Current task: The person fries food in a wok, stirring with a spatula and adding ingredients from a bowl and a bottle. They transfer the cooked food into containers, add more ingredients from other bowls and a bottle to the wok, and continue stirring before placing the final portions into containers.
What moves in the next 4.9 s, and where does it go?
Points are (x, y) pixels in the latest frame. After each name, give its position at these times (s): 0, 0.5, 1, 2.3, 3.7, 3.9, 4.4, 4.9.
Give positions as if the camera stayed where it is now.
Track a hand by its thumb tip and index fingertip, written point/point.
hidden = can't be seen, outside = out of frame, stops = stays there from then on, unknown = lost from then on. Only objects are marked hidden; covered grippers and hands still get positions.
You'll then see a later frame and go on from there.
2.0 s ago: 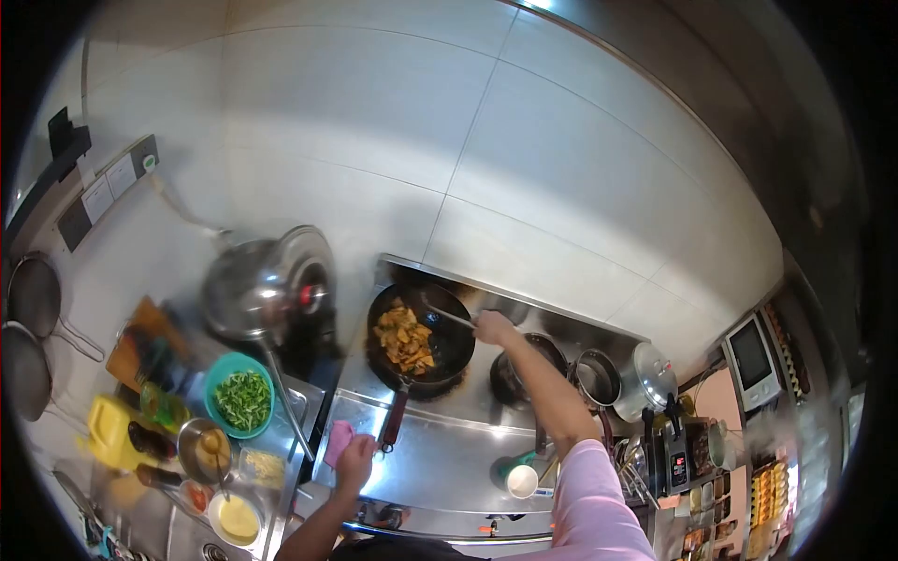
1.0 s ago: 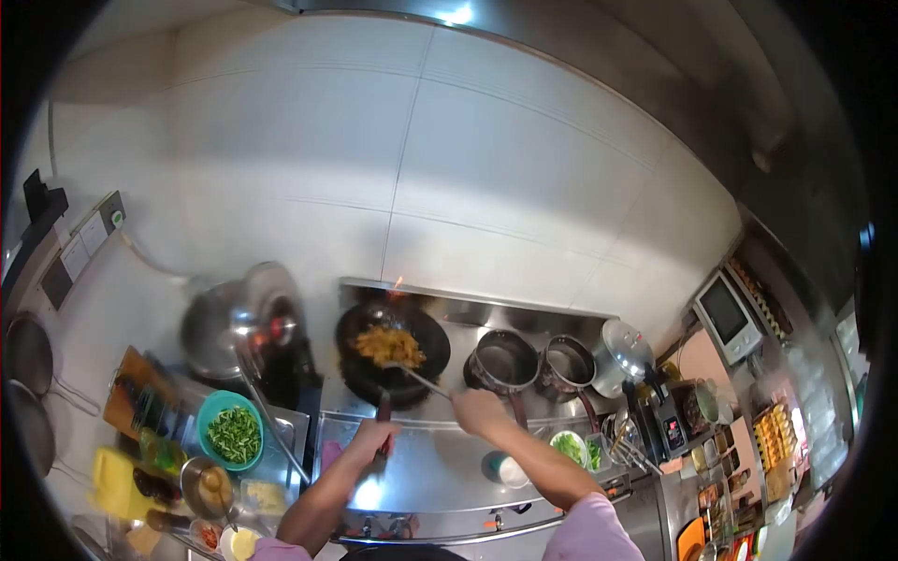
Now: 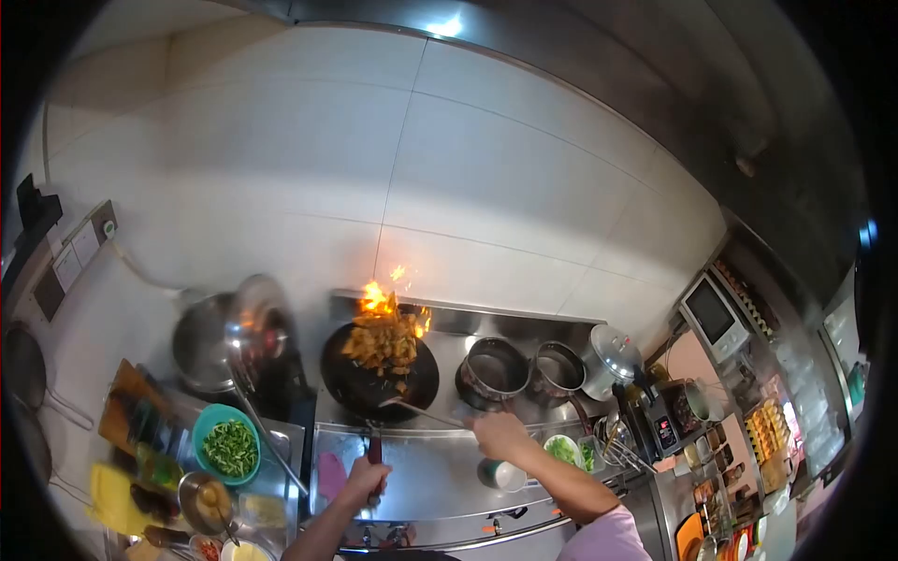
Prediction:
long metal spatula: (425, 412) (401, 375) (426, 357) (411, 336) (421, 358) (415, 365) (413, 399) (411, 403)
left hand: (391, 464)/(386, 469) (390, 441)/(386, 444) (390, 442)/(386, 443) (384, 441)/(379, 441) (390, 526)/(389, 523) (356, 469)/(361, 473) (394, 434)/(386, 436) (416, 503)/(419, 508)
right hand: (476, 433)/(472, 428) (440, 400)/(441, 396) (455, 361)/(458, 367) (442, 343)/(445, 343) (459, 369)/(455, 368) (445, 393)/(440, 376) (459, 445)/(460, 431) (581, 501)/(576, 501)

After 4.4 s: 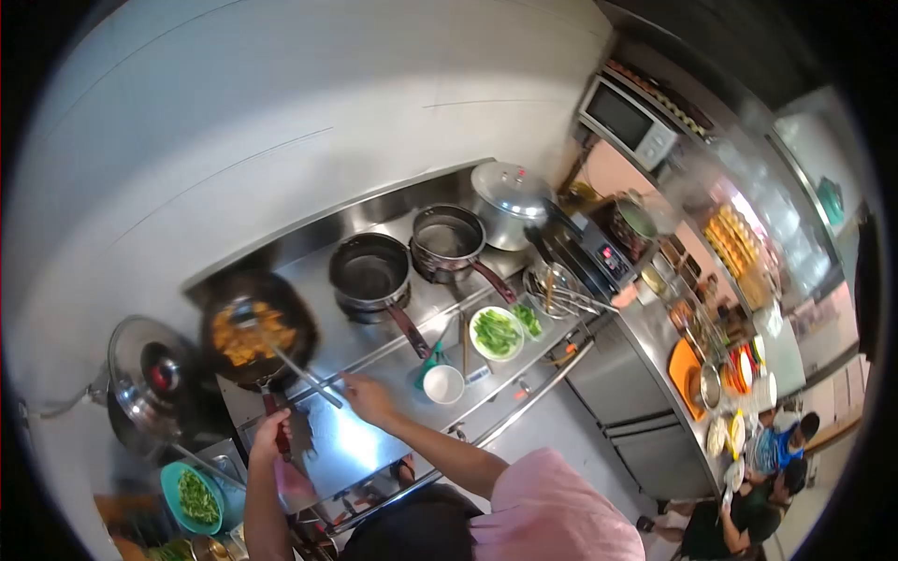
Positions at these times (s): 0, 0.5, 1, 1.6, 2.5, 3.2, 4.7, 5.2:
black wok with red-brown handle: (258, 330) (258, 330) (258, 330) (258, 330) (258, 330) (255, 335) (264, 367) (251, 357)
long metal spatula: (289, 359) (290, 365) (290, 365) (290, 365) (290, 365) (287, 298) (360, 454) (378, 479)
round white bowl with greens: (497, 334) (497, 334) (493, 336) (468, 417) (332, 449) stops
clear rectangular plastic container: (528, 320) (528, 320) (531, 317) (546, 376) (371, 414) stops
left hand: (287, 410)/(282, 416) (358, 463)/(364, 465) (493, 358)/(498, 362) (456, 446)/(461, 449) (304, 467)/(312, 475) (293, 433)/(290, 433) (279, 494)/(277, 494) (273, 479)/(271, 482)
right hand: (353, 392)/(348, 373) (539, 379)/(535, 380) (546, 328)/(542, 336) (567, 387)/(562, 392) (348, 390)/(359, 382) (322, 277)/(328, 282) (425, 475)/(419, 463) (438, 487)/(431, 477)

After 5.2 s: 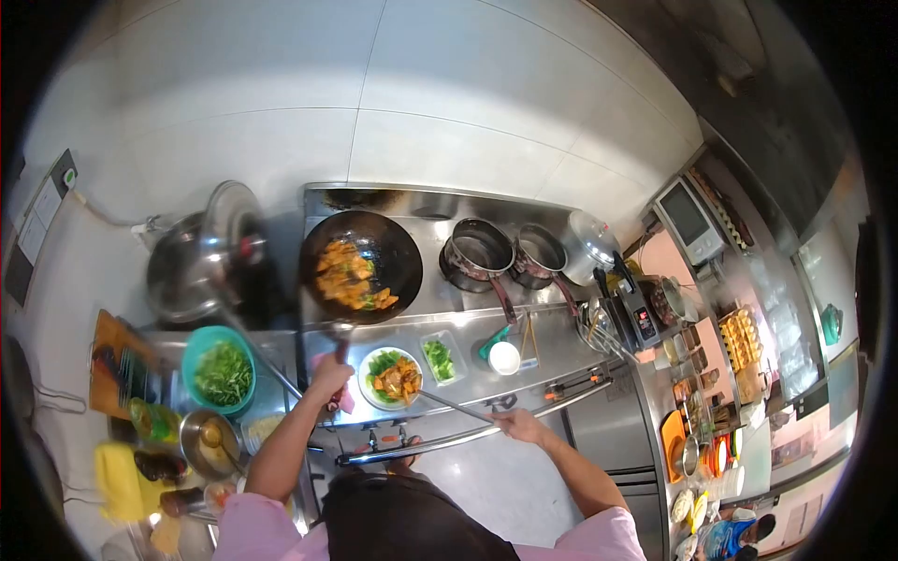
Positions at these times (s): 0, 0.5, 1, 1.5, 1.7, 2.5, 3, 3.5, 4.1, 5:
black wok with red-brown handle: (361, 268) (360, 268) (361, 268) (361, 269) (362, 271) (365, 275) (382, 286) (378, 274) (369, 269) (370, 271)
long metal spatula: (449, 404) (435, 373) (453, 383) (460, 383) (476, 354) (389, 316) (430, 340) (480, 362) (486, 392) (487, 392)
left hand: (351, 371)/(347, 374) (353, 372)/(349, 372) (354, 373)/(350, 371) (354, 373)/(350, 371) (356, 377)/(353, 374) (367, 380)/(363, 378) (370, 391)/(365, 393) (371, 379)/(369, 377) (367, 373)/(366, 370) (365, 373)/(363, 370)
right hand: (499, 424)/(492, 417) (474, 366)/(481, 367) (496, 388)/(498, 384) (507, 407)/(511, 405) (532, 379)/(532, 377) (408, 348)/(409, 343) (459, 371)/(457, 362) (515, 409)/(513, 398) (509, 432)/(510, 419) (509, 445)/(510, 429)

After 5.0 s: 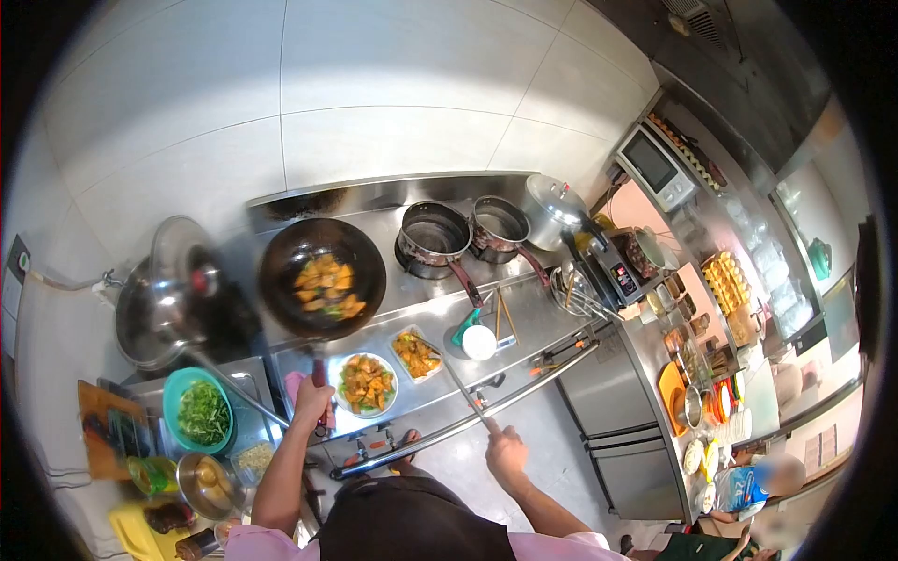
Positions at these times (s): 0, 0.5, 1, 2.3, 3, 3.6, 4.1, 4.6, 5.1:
long metal spatula: (460, 387) (466, 371) (396, 282) (480, 350) (475, 342) (479, 342) (372, 320) (391, 291) (369, 303)
right hand: (493, 438)/(491, 421) (501, 423)/(499, 408) (439, 289)/(439, 288) (536, 353)/(530, 348) (526, 352)/(525, 352) (533, 364)/(527, 356) (427, 316)/(425, 317) (437, 298)/(441, 298) (419, 331)/(414, 320)

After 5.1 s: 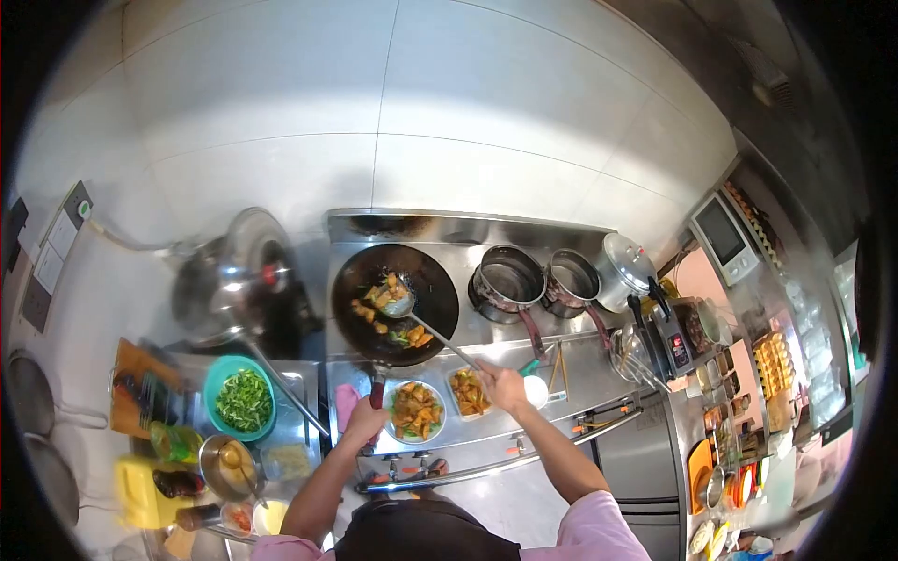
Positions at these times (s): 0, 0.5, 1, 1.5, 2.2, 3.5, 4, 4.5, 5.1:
long metal spatula: (439, 338) (536, 405) (532, 401) (527, 404) (521, 409) (510, 371) (428, 341) (416, 330) (450, 350)
right hand: (482, 374)/(479, 363) (586, 436)/(582, 424) (582, 423)/(574, 416) (569, 439)/(566, 427) (557, 451)/(556, 436) (566, 399)/(564, 395) (484, 362)/(477, 355) (455, 359)/(451, 350) (493, 386)/(490, 375)

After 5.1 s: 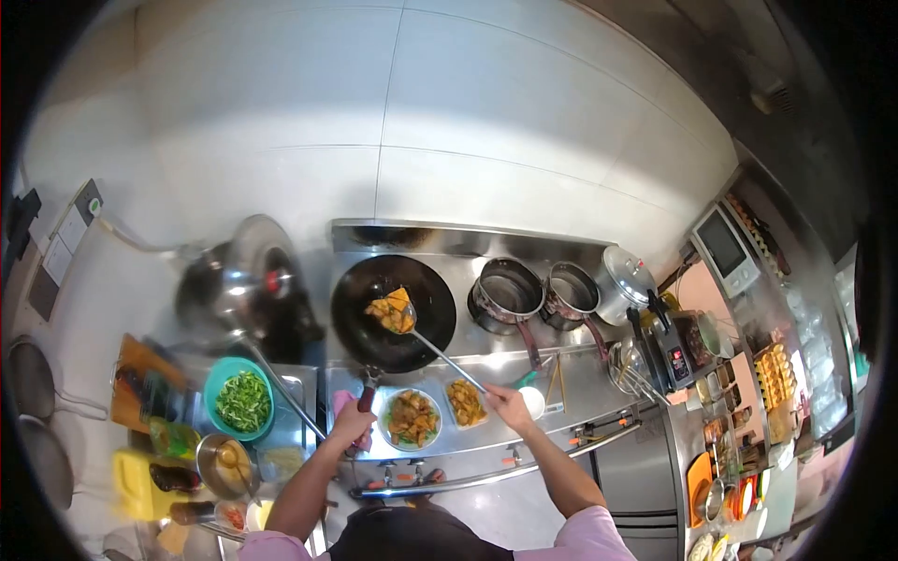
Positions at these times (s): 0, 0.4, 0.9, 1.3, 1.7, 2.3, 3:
long metal spatula: (446, 359) (489, 419) (458, 421) (462, 423) (462, 437) (467, 381) (394, 318)
right hand: (488, 395)/(485, 384) (543, 446)/(539, 434) (511, 430)/(500, 424) (512, 450)/(512, 441) (512, 482)/(503, 465) (520, 423)/(519, 421) (442, 339)/(442, 329)

